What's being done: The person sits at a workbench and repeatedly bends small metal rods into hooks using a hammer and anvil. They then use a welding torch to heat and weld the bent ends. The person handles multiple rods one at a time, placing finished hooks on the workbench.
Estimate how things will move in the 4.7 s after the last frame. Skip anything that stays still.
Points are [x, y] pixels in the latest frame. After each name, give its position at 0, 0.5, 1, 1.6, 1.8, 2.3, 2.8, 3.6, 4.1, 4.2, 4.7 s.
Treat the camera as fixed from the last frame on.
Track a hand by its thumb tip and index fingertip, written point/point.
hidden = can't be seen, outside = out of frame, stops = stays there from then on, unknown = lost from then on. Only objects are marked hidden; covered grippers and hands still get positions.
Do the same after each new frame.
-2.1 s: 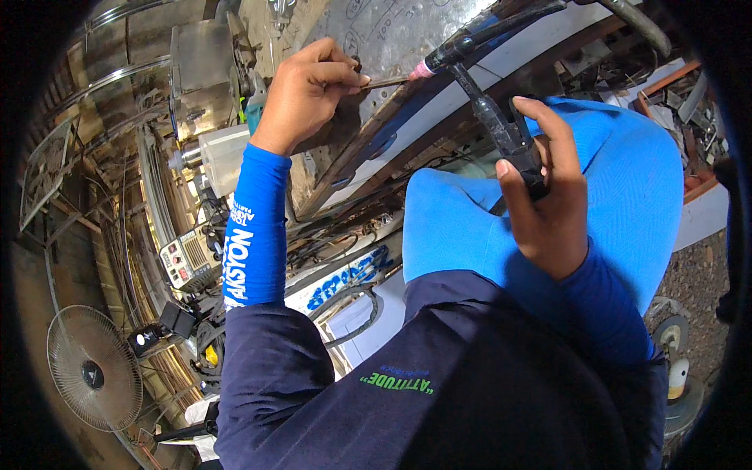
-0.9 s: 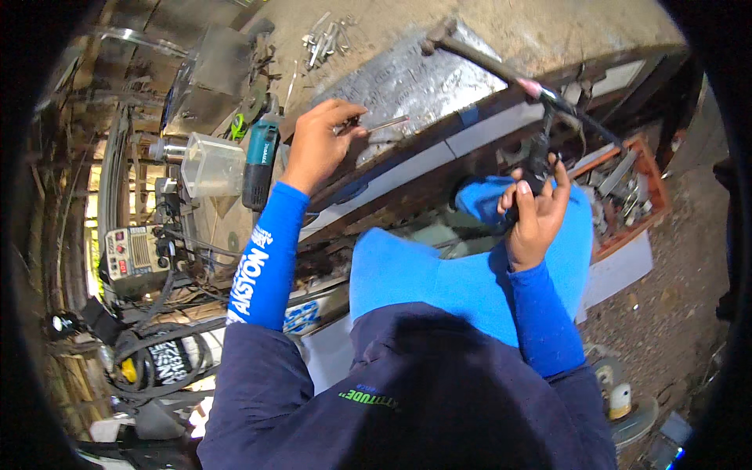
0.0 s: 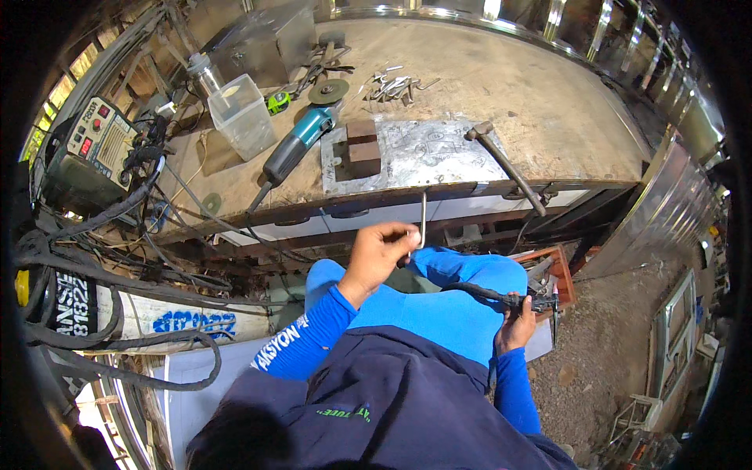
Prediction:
bent metal rod hook: [423, 223] [391, 105] hidden hidden hidden hidden hidden hidden hidden hidden hidden
left hand: [417, 237]/[419, 233] [401, 111]/[383, 105] [409, 286]/[408, 280] [397, 277]/[396, 283] [404, 284]/[398, 294] [392, 272]/[390, 282] [390, 268]/[387, 281] [406, 272]/[391, 281] [389, 112]/[380, 110] [389, 114]/[373, 109] [409, 136]/[409, 144]
right hand: [531, 298]/[524, 295] [529, 298]/[521, 296] [545, 304]/[536, 299] [515, 341]/[500, 340] [527, 343]/[531, 346] [403, 298]/[407, 288] [406, 273]/[410, 273] [396, 277]/[402, 275] stops

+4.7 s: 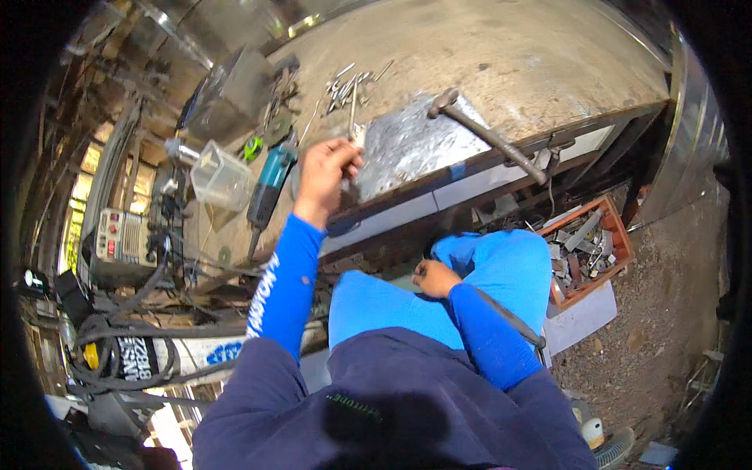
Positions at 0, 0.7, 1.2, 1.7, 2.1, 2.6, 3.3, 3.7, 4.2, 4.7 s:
metal rod hook with flat tab: [355, 117] [355, 281] [366, 302] [367, 310] [386, 308] [392, 298] [376, 315] [375, 320] [379, 326] [380, 334]
left hand: [355, 146]/[360, 153] [365, 313]/[380, 315] [368, 332]/[386, 346] [372, 345]/[385, 356] [394, 332]/[401, 333] [380, 323]/[381, 313] [380, 323]/[379, 316] [379, 323]/[378, 318] stops
right hand: [411, 279]/[418, 274] [421, 278]/[427, 269] [423, 280]/[428, 273] [412, 273]/[415, 273] [393, 336]/[390, 319] [389, 327]/[391, 309] [381, 341]/[387, 327] [377, 343]/[387, 331] stops

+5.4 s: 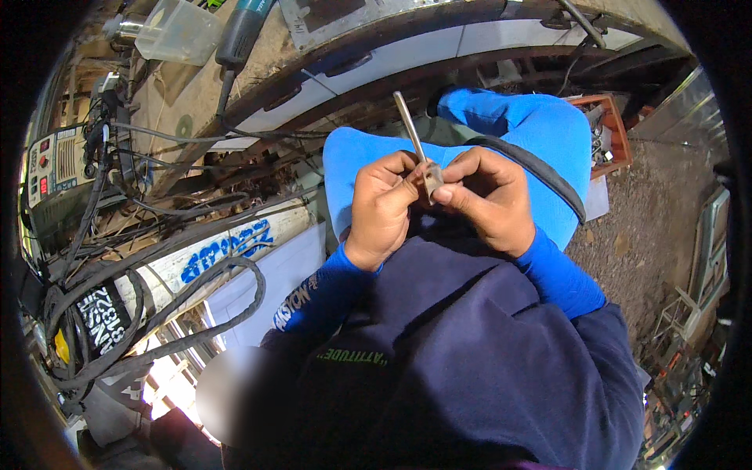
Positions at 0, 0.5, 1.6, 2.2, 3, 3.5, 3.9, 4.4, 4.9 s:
metal rod hook with flat tab: [418, 147] [419, 144] [426, 147] [446, 156] [428, 186] [437, 210] [443, 210] [431, 126] [447, 124]
left hand: [425, 170]/[432, 173] [419, 169]/[434, 165] [428, 181]/[445, 166] [450, 197]/[429, 197] [439, 183]/[436, 167] [435, 182]/[431, 164] [436, 181]/[428, 167] [432, 157]/[433, 152] [451, 167]/[449, 154]
right hand: [437, 195]/[445, 182] [444, 186]/[440, 177] [429, 222]/[448, 158] [439, 236]/[463, 186] [452, 203]/[456, 173] [452, 188]/[455, 159] [452, 184]/[453, 159] [454, 164]/[441, 156] [457, 155]/[443, 154]

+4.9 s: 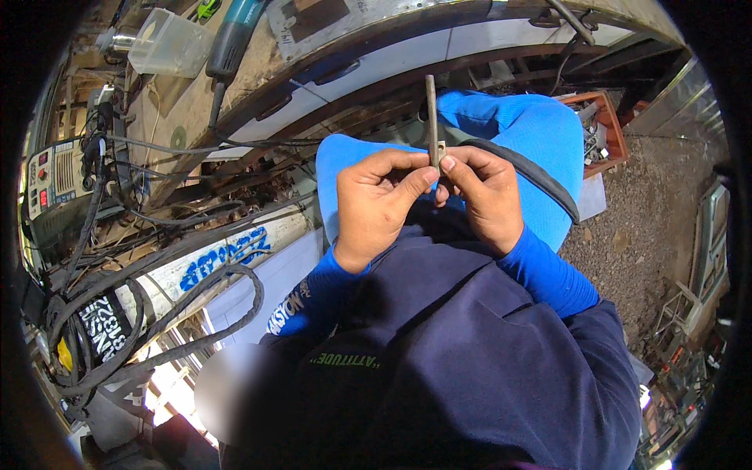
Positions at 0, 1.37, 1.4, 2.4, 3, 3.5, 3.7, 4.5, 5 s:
metal rod hook with flat tab: [432, 129] [403, 137] [403, 136] [398, 135] [410, 124] [411, 124] [409, 125] [426, 139] [395, 78]
left hand: [436, 173]/[435, 160] [405, 152]/[403, 156] [406, 151]/[404, 155] [398, 148]/[392, 162] [402, 133]/[402, 142] [398, 135]/[398, 147] [398, 135]/[399, 149] [439, 168]/[434, 144] [417, 105]/[405, 107]
right hand: [444, 160]/[430, 160] [411, 168]/[402, 156] [411, 167]/[403, 154] [404, 167]/[405, 158] [404, 153]/[419, 163] [402, 160]/[409, 164] [400, 162]/[409, 165] [434, 169]/[428, 168] [421, 164]/[422, 166]

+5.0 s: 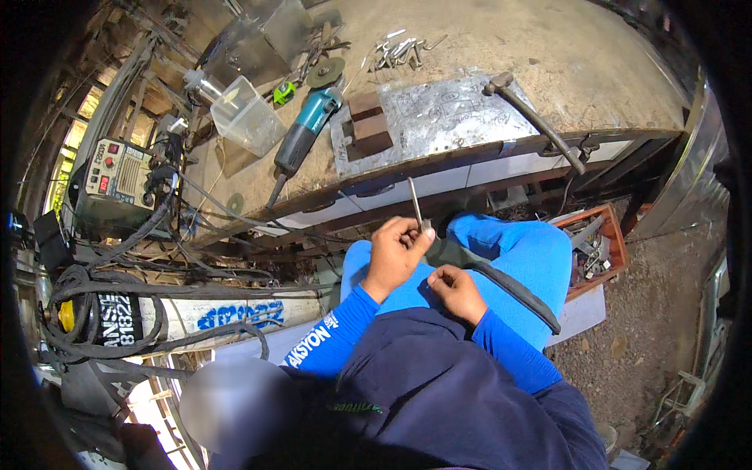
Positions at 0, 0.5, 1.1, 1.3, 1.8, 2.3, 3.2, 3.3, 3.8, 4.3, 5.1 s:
metal rod hook with flat tab: [417, 209] [430, 97] [450, 67] [450, 67] [451, 69] [366, 125] [363, 113] [365, 115] [370, 115] [363, 118] [367, 125]
left hand: [431, 233]/[422, 232] [429, 115]/[406, 113] [392, 96]/[369, 80] [392, 93]/[382, 82] [425, 72]/[421, 70] [338, 145]/[335, 137] [353, 128]/[345, 119] [354, 132]/[346, 124] [371, 134]/[361, 138] [385, 141]/[370, 139] [362, 138]/[358, 136]
right hand: [429, 279]/[430, 281] [422, 292]/[424, 293] [424, 292]/[425, 292] [420, 301]/[422, 303] [429, 289]/[428, 291] [424, 302]/[424, 303] [423, 295]/[423, 296] [424, 296]/[425, 297] [431, 284]/[431, 286] [437, 279]/[438, 282] [433, 275]/[435, 277]

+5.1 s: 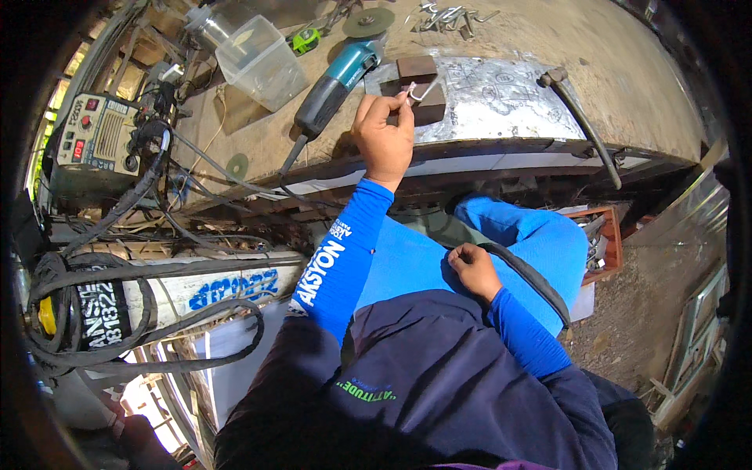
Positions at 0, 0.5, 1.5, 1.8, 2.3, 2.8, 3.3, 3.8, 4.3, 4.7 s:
metal rod hook with flat tab: [423, 93] [433, 87] [422, 85] [417, 83] [417, 84] [421, 91] [402, 94] stops
ball-peen hammer: [582, 121] [582, 121] [577, 113] [568, 107] [503, 127] [506, 137] [499, 144] [471, 108] [465, 106] [463, 103]
left hand: [406, 105]/[403, 101] [403, 104]/[394, 86] [416, 110]/[415, 91] [421, 108]/[412, 87] [422, 110]/[418, 91] [434, 122]/[424, 101] [420, 119]/[407, 108] [420, 120]/[407, 109] [420, 122]/[405, 113] [416, 123]/[403, 116]
right hand: [450, 258]/[451, 259] [451, 259]/[452, 261] [575, 122]/[585, 104] [563, 106]/[573, 107] [505, 127]/[505, 99] [498, 142]/[504, 119] [492, 151]/[496, 120] [472, 117]/[463, 86] [472, 119]/[462, 88] [467, 120]/[456, 86]

